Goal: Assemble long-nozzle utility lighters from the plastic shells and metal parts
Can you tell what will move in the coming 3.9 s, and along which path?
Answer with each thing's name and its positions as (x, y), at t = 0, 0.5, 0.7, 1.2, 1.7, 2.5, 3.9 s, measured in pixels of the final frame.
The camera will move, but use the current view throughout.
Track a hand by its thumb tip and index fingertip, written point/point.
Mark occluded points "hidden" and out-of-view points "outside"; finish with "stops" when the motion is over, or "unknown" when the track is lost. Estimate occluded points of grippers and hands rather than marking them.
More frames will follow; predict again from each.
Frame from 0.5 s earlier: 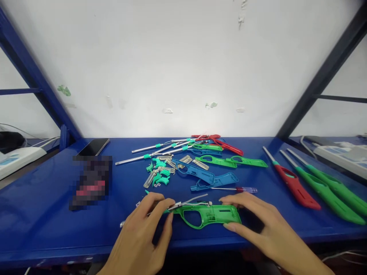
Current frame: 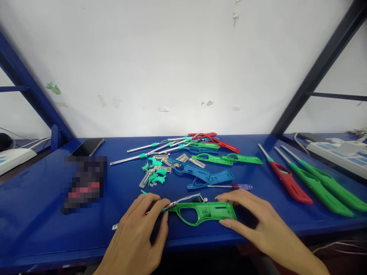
left hand: (163, 211)/(172, 200) (162, 212)/(173, 201) (163, 212)/(173, 199) (162, 213)/(174, 199) (157, 214)/(176, 201) (171, 212)/(174, 213) (154, 216)/(182, 207)
right hand: (222, 218)/(217, 201) (222, 218)/(217, 202) (222, 217)/(217, 204) (223, 214)/(217, 203) (224, 212)/(216, 202) (224, 219)/(217, 209) (223, 218)/(217, 209)

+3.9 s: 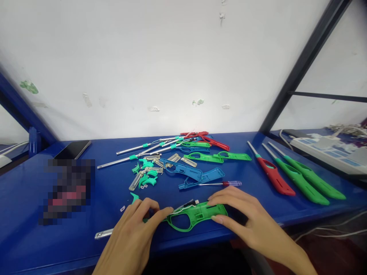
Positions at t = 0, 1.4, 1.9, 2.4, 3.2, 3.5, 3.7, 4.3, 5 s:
right hand: (214, 216)/(208, 208) (186, 209)/(181, 206) (189, 207)/(179, 206) (191, 209)/(180, 208) (187, 212)/(181, 207) (185, 210)/(180, 209) (185, 209)/(180, 211) (183, 210)/(181, 210) (184, 209)/(181, 214)

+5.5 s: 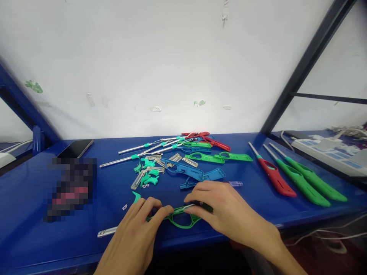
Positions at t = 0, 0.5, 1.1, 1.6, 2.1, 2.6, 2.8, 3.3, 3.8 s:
green lighter shell half: (192, 215) (194, 215) (194, 215) (193, 217) (193, 217) (194, 217) (195, 219) (197, 218) (200, 218)
teal plastic trigger: hidden hidden hidden hidden (147, 180) (182, 212) (184, 217) (188, 215) (191, 218)
left hand: (146, 219)/(173, 210) (145, 220)/(173, 209) (146, 219)/(173, 209) (143, 183)/(149, 181) (143, 178)/(147, 183) (158, 216)/(177, 208) (157, 221)/(179, 209) (165, 221)/(180, 212) (174, 229)/(187, 221)
right hand: (185, 209)/(184, 206) (191, 206)/(189, 209) (196, 220)/(193, 215) (197, 220)/(193, 217) (198, 219)/(192, 217) (198, 218)/(191, 212) (198, 219)/(190, 212) (200, 218)/(193, 212) (200, 219)/(201, 215)

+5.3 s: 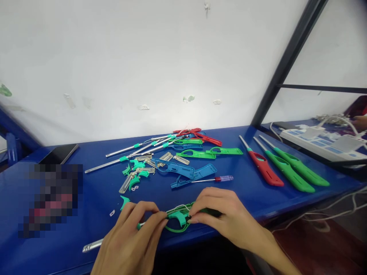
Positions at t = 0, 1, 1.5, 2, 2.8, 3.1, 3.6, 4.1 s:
teal plastic trigger: (178, 218) (181, 213) (181, 213) (181, 213) (181, 214) (184, 213) stops
left hand: (156, 218)/(167, 214) (166, 211)/(172, 211) (165, 211)/(171, 210) (165, 210)/(172, 210) (164, 222)/(174, 209) (171, 232)/(184, 212) (174, 237)/(185, 216) (176, 233)/(185, 213)
right hand: (189, 221)/(189, 219) (191, 214)/(189, 217) (192, 215)/(190, 217) (192, 215)/(191, 216) (191, 215)/(191, 216) (191, 214)/(191, 216) (197, 207)/(194, 210) (197, 207)/(194, 210)

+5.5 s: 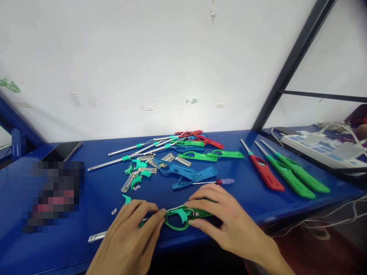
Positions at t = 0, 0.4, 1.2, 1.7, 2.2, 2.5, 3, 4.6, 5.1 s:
clear lighter fuel tank: hidden hidden hidden (147, 162) (158, 157) (196, 203) (180, 231) (186, 242) (188, 250)
small metal lever clip: (114, 212) hidden hidden hidden (117, 197) (137, 207) (171, 223) (176, 248) (180, 260)
left hand: (155, 219)/(168, 211) (149, 212)/(157, 202) (114, 206)/(118, 206) (116, 208)/(119, 213) (117, 198)/(122, 197) (149, 215)/(158, 211) (159, 226)/(169, 224) unknown
right hand: (190, 222)/(185, 210) (192, 216)/(186, 209) (169, 178)/(163, 178) (148, 170)/(153, 168) (160, 163)/(166, 164) (188, 216)/(186, 221) (184, 237)/(180, 245) (185, 236)/(182, 250) (186, 238)/(188, 257)

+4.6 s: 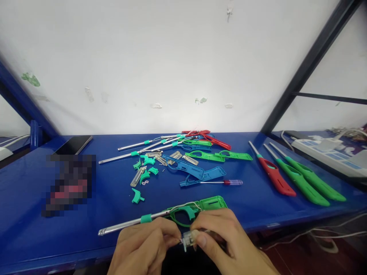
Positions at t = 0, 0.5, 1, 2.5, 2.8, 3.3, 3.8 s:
green lighter shell half: (196, 209) (196, 209) (198, 209) (197, 214) (199, 213) (199, 217) (198, 217)
metal nozzle tube with teal collar and wires: (146, 219) (146, 219) (147, 220) (150, 216) stops
clear lighter fuel tank: (194, 238) (196, 245) (224, 215) (210, 208) (215, 204) (216, 211) (207, 211)
small metal lever clip: (183, 243) (188, 254) hidden hidden hidden hidden hidden
right hand: (194, 232)/(190, 246) (194, 234)/(195, 252) (229, 203)/(224, 228) (201, 208)/(201, 214) (205, 205)/(207, 210) (213, 205)/(212, 218) (210, 204)/(210, 216)

